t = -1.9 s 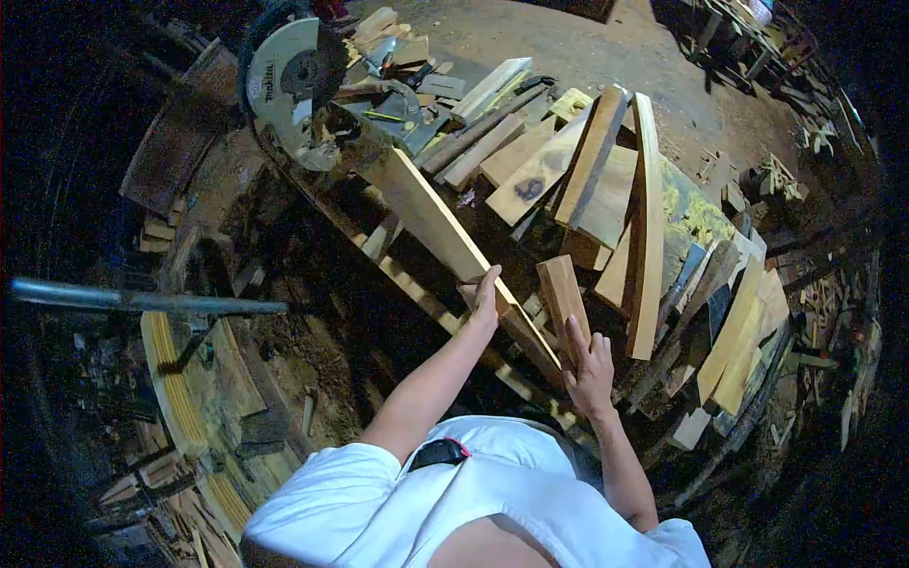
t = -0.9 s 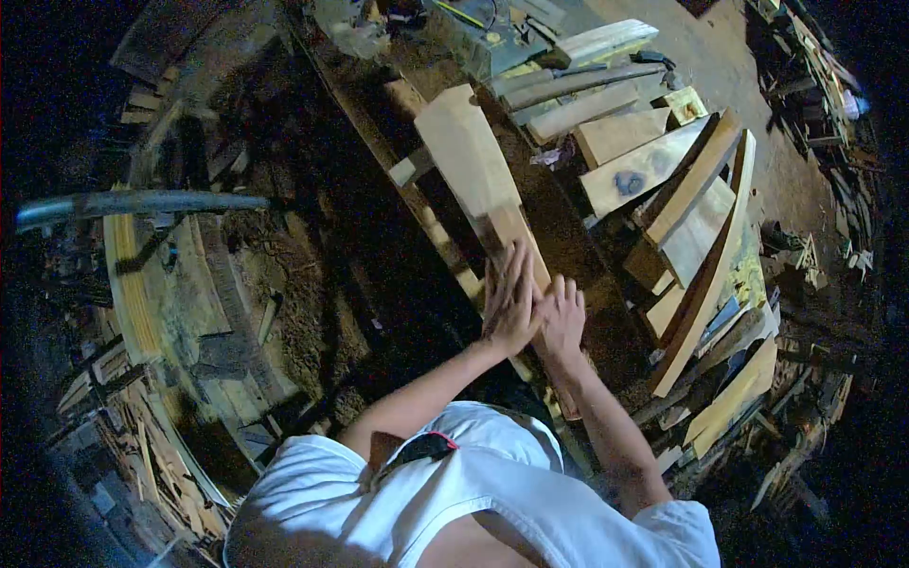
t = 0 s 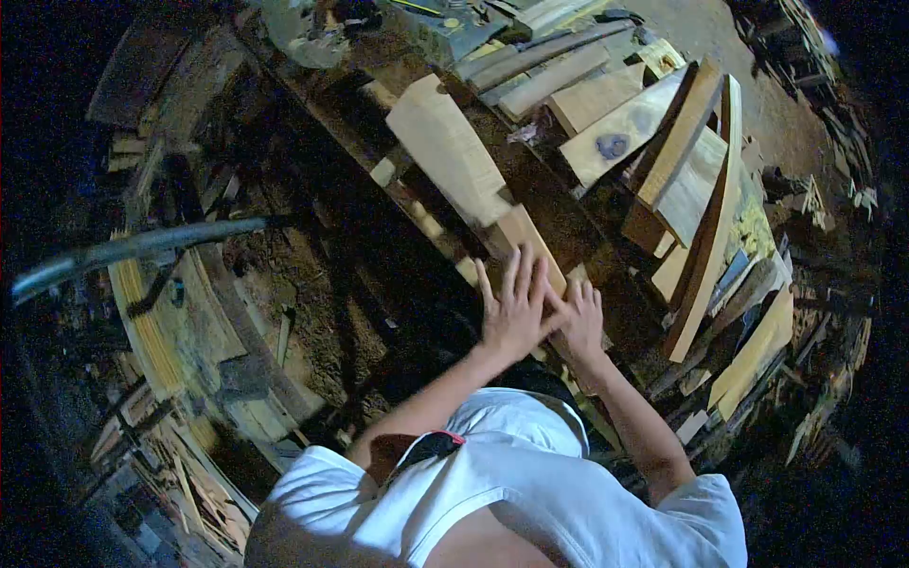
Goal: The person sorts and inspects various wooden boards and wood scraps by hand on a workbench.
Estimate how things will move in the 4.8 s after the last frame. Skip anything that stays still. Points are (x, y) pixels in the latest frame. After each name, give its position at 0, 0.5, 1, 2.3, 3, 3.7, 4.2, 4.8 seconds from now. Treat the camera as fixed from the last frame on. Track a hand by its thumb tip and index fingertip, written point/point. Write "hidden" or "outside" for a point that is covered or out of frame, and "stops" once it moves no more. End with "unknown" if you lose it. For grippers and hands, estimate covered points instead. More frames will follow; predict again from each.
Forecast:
short brown wooden sanding block: (541, 267) (441, 108) (525, 254) (553, 285) (478, 162) (478, 150) (500, 196) (465, 160)
left hand: (562, 309)/(536, 252) (467, 120)/(428, 89) (542, 292)/(516, 236) (562, 327)/(547, 269) (496, 187)/(469, 139) (502, 181)/(472, 131) (524, 226)/(494, 171) (493, 194)/(459, 143)
right hand: (554, 299)/(538, 269) (466, 137)/(468, 124) (540, 289)/(519, 254) (557, 326)/(545, 289) (493, 195)/(481, 170) (496, 204)/(484, 160) (517, 232)/(498, 197) (484, 193)/(469, 166)

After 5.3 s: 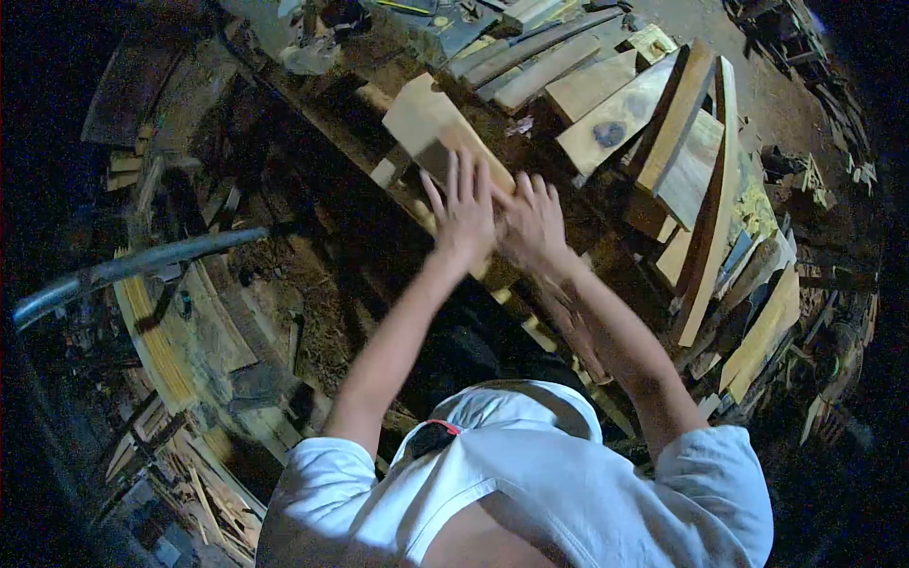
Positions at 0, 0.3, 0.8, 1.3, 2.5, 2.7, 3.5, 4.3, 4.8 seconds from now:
long tapered pale wooden board: (500, 224) (500, 224) (500, 224) (500, 224) (516, 249) (529, 258) (557, 279) (530, 235) (518, 228)
short brown wooden sanding block: (491, 185) (548, 279) (427, 92) (519, 241) (725, 321) (773, 329) (762, 320) stops
left hand: (509, 212)/(479, 159) (573, 332)/(550, 267) (455, 97)/(411, 72) (550, 296)/(509, 235) (517, 219)/(523, 221) (516, 205)/(530, 210) (506, 171)/(523, 172) (517, 201)/(529, 214) (523, 206)/(517, 220)
right hand: (506, 211)/(491, 182) (556, 315)/(544, 280) (449, 110)/(454, 101) (535, 286)/(513, 253) (688, 362)/(731, 333) (739, 349)/(773, 335) (736, 328)/(767, 318) stops

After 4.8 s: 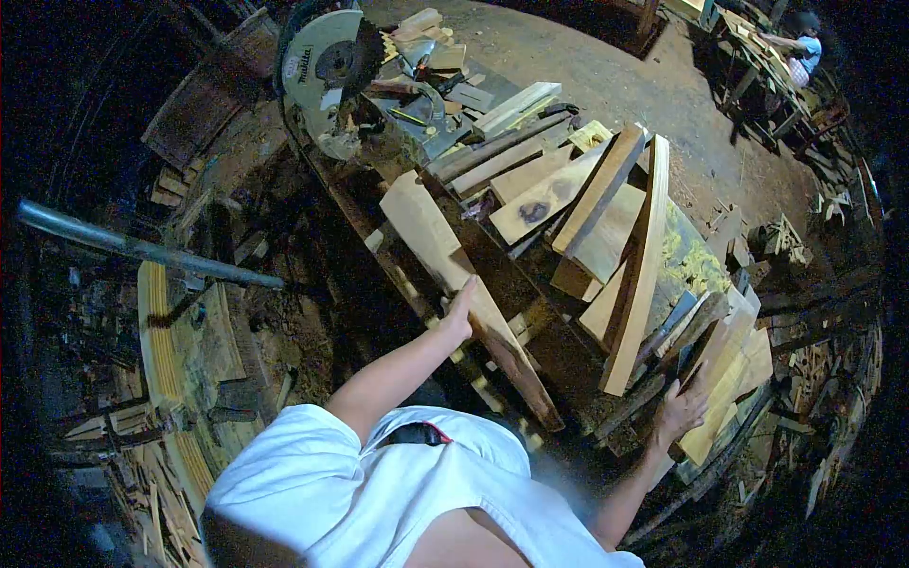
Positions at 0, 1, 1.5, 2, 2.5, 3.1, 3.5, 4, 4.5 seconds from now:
long tapered pale wooden board: (469, 294) (457, 287) (446, 290) (437, 294) (438, 300) (434, 320) (443, 320) (463, 302) (457, 265)
left hand: (471, 275)/(473, 291) (464, 270)/(453, 267) (442, 278)/(441, 277) (433, 276)/(442, 280) (436, 276)/(440, 280) (422, 290)/(430, 291) (411, 285)/(419, 292) (450, 273)/(435, 284) (454, 246)/(442, 246)

